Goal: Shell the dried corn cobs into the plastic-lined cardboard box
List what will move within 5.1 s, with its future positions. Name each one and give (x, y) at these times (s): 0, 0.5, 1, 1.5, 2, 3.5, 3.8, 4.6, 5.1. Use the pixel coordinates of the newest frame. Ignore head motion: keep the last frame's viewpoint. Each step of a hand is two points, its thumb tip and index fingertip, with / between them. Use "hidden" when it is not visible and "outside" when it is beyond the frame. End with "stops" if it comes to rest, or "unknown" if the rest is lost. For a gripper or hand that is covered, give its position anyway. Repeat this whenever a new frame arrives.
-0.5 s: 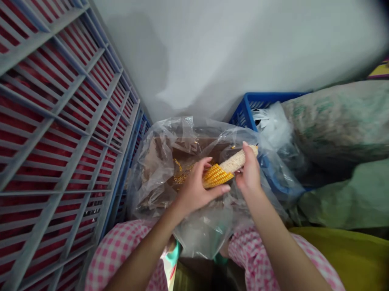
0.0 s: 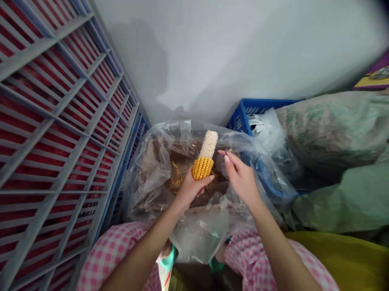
partly shelled corn cob: (205, 158) (204, 156) (209, 164) (198, 164) (198, 163) (202, 165) (201, 167) (195, 172) (197, 169)
small green-handled metal pick: (224, 154) (228, 174) (224, 178) (223, 175) (222, 173) (225, 177) (220, 180) (207, 173) (208, 172)
left hand: (214, 176)/(204, 172) (208, 175)/(198, 164) (212, 179)/(200, 173) (204, 171)/(200, 174) (192, 159)/(201, 168) (198, 161)/(201, 169) (202, 164)/(201, 172) (196, 169)/(199, 173) (203, 169)/(198, 171)
right hand: (226, 159)/(219, 156) (221, 170)/(219, 176) (219, 175)/(219, 180) (208, 176)/(207, 180) (214, 170)/(213, 175) (217, 174)/(219, 182) (214, 177)/(214, 184) (210, 177)/(209, 178) (209, 180)/(209, 180)

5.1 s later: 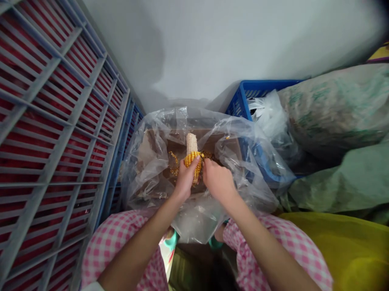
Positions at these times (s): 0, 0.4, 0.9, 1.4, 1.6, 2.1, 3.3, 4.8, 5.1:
partly shelled corn cob: (193, 157) (185, 154) (185, 155) (186, 156) (189, 154) (191, 149) (192, 158) stops
small green-handled metal pick: (204, 159) (231, 172) (225, 169) (219, 166) (217, 165) (218, 167) (203, 166) (204, 160) (201, 159)
left hand: (198, 157)/(194, 159) (189, 151)/(189, 155) (187, 151)/(189, 153) (185, 149)/(191, 153) (182, 148)/(194, 154) (189, 148)/(195, 153) (189, 156)/(198, 166) (185, 154)/(198, 164) (183, 154)/(198, 165)
right hand: (205, 167)/(205, 168) (227, 175)/(225, 177) (221, 192)/(220, 192) (221, 191)/(221, 190) (211, 165)/(209, 168) (209, 164)/(207, 167) (201, 164)/(199, 175) (199, 159)/(206, 172) (199, 159)/(204, 172)

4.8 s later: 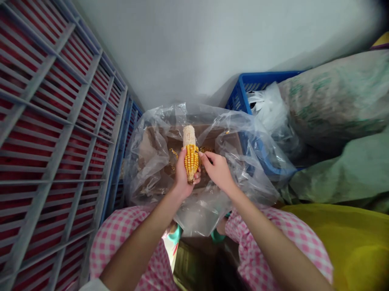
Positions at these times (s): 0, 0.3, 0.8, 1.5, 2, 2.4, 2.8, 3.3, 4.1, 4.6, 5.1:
partly shelled corn cob: (191, 153) (190, 152) (189, 150) (199, 159) (193, 147) (197, 146) (197, 145) (195, 147) (192, 146) (197, 149) (196, 149)
small green-handled metal pick: (204, 154) (201, 154) (204, 152) (206, 153) (208, 153) (213, 156) (213, 157) (206, 159) (207, 162) (213, 162) (212, 164)
left hand: (185, 149)/(198, 158) (183, 149)/(198, 160) (181, 146)/(197, 155) (191, 155)/(203, 167) (186, 142)/(200, 151) (190, 143)/(202, 152) (189, 142)/(201, 151) (191, 147)/(199, 157) (185, 145)/(197, 156) (188, 146)/(204, 160) (189, 146)/(203, 160)
right hand: (200, 154)/(207, 166) (199, 153)/(204, 166) (201, 150)/(212, 163) (208, 146)/(204, 159) (207, 153)/(211, 164) (212, 156)/(219, 171) (211, 156)/(224, 171) (203, 159)/(207, 172) (206, 161)/(215, 174) (211, 162)/(222, 175) (210, 163)/(221, 177)

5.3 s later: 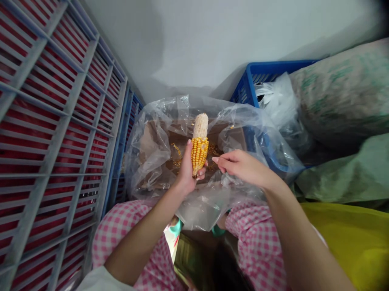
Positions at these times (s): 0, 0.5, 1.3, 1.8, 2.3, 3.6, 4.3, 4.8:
partly shelled corn cob: (199, 144) (200, 143) (187, 142) (184, 144) (183, 146) (184, 145) (186, 144) (188, 142)
small green-handled metal pick: (216, 160) (216, 159) (199, 158) (200, 154) hidden (197, 158) (203, 153) (211, 159)
left hand: (191, 140)/(206, 156) (192, 140)/(206, 155) (179, 143)/(192, 155) (176, 145)/(192, 154) (179, 150)/(194, 154) (177, 150)/(190, 150) unknown
right hand: (214, 159)/(225, 174) (213, 159)/(225, 173) (200, 158)/(197, 170) (199, 153)/(197, 166) (203, 170)/(202, 171) (198, 158)/(195, 168) (201, 154)/(200, 161) (208, 157)/(207, 160)

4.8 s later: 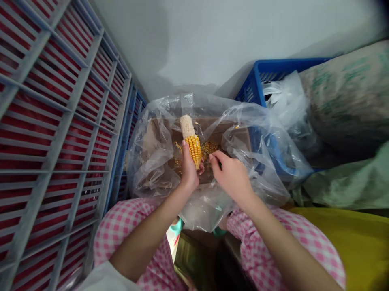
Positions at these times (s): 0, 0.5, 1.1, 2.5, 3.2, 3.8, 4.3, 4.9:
partly shelled corn cob: (191, 141) (200, 140) (194, 135) (202, 136) (204, 135) (207, 139) (197, 146) (197, 138)
small green-handled metal pick: (215, 159) (211, 153) (213, 151) (221, 153) (221, 153) (219, 156) (216, 155) (213, 153)
left hand: (184, 141)/(198, 151) (189, 138)/(205, 153) (184, 135)/(202, 149) (193, 136)/(204, 148) (195, 136)/(204, 147) (200, 139)/(206, 151) (189, 144)/(204, 154) (194, 139)/(200, 147)
right hand: (212, 157)/(211, 160) (211, 155)/(215, 166) (212, 151)/(215, 164) (218, 153)/(224, 166) (218, 153)/(225, 166) (217, 156)/(223, 168) (209, 152)/(206, 160) (212, 154)/(215, 165)

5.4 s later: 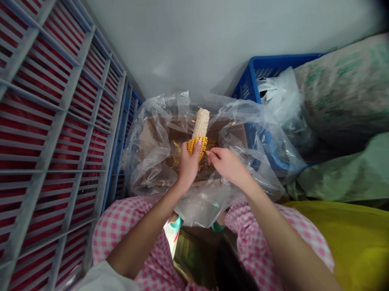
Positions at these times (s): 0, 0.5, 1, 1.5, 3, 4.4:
partly shelled corn cob: (199, 134) (190, 140) (192, 137) (195, 132) (203, 128) (197, 133)
small green-handled metal pick: (208, 153) (207, 151) (205, 149) (206, 148) (225, 146) (216, 146)
left hand: (199, 142)/(197, 147) (186, 141)/(194, 147) (185, 135)/(196, 144) (186, 131)/(198, 142) (195, 138)/(195, 140) (194, 138)/(194, 144)
right hand: (208, 153)/(209, 164) (200, 152)/(198, 161) (205, 149)/(210, 160) (203, 147)/(208, 161) (218, 144)/(220, 154) (211, 145)/(214, 156)

